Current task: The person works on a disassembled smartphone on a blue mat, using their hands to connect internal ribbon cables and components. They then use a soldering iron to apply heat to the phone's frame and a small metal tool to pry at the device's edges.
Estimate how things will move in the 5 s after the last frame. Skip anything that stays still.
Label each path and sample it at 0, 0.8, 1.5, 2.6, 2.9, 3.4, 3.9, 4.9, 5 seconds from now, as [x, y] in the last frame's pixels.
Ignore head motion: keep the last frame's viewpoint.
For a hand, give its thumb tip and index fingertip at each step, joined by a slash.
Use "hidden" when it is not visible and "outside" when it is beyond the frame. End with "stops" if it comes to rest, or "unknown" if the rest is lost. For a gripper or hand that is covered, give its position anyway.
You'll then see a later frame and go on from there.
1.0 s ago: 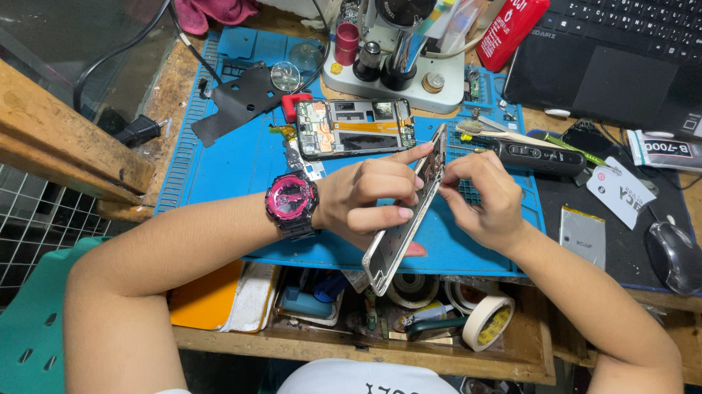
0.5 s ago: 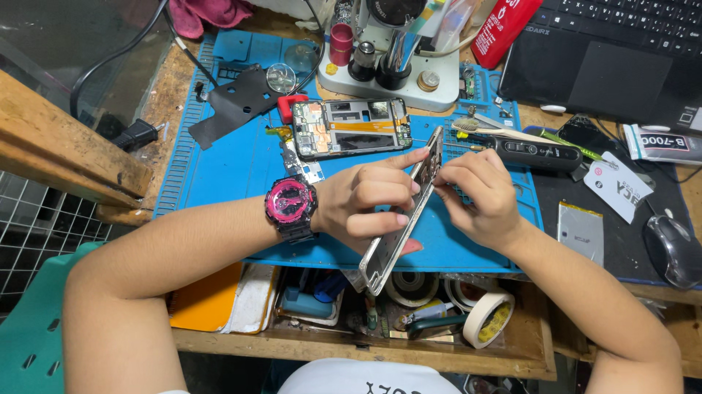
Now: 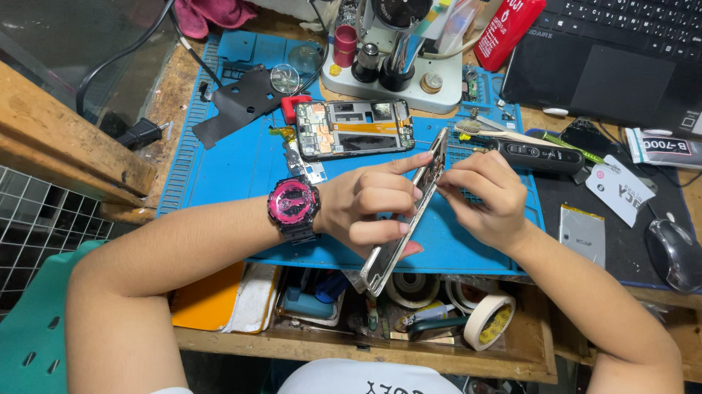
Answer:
thin silver-edged smartphone frame: [407, 212] [408, 214] [408, 217] [406, 218] [407, 218] [413, 227] stops
left hand: [422, 242]/[404, 226] [421, 241]/[407, 227] [419, 244]/[420, 217] [412, 246]/[424, 210] [414, 247]/[425, 214] [419, 250]/[427, 237] [422, 246]/[428, 241] [422, 247]/[425, 228] [422, 247]/[423, 226]
right hand: [438, 185]/[445, 177] [437, 186]/[442, 179] [430, 201]/[429, 191] [422, 207]/[428, 197] [424, 205]/[429, 194] [422, 218]/[428, 195] [419, 218]/[429, 196] [425, 213]/[432, 205] [426, 213]/[430, 203]

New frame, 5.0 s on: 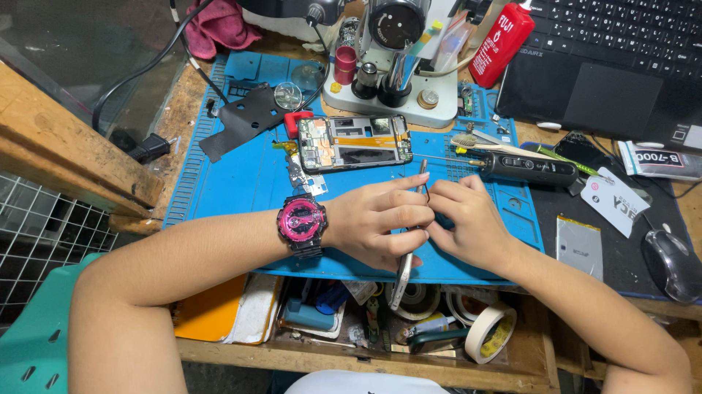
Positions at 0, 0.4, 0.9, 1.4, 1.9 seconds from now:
left hand: [421, 257]/[421, 235] [419, 258]/[420, 223] [417, 253]/[422, 214] stops

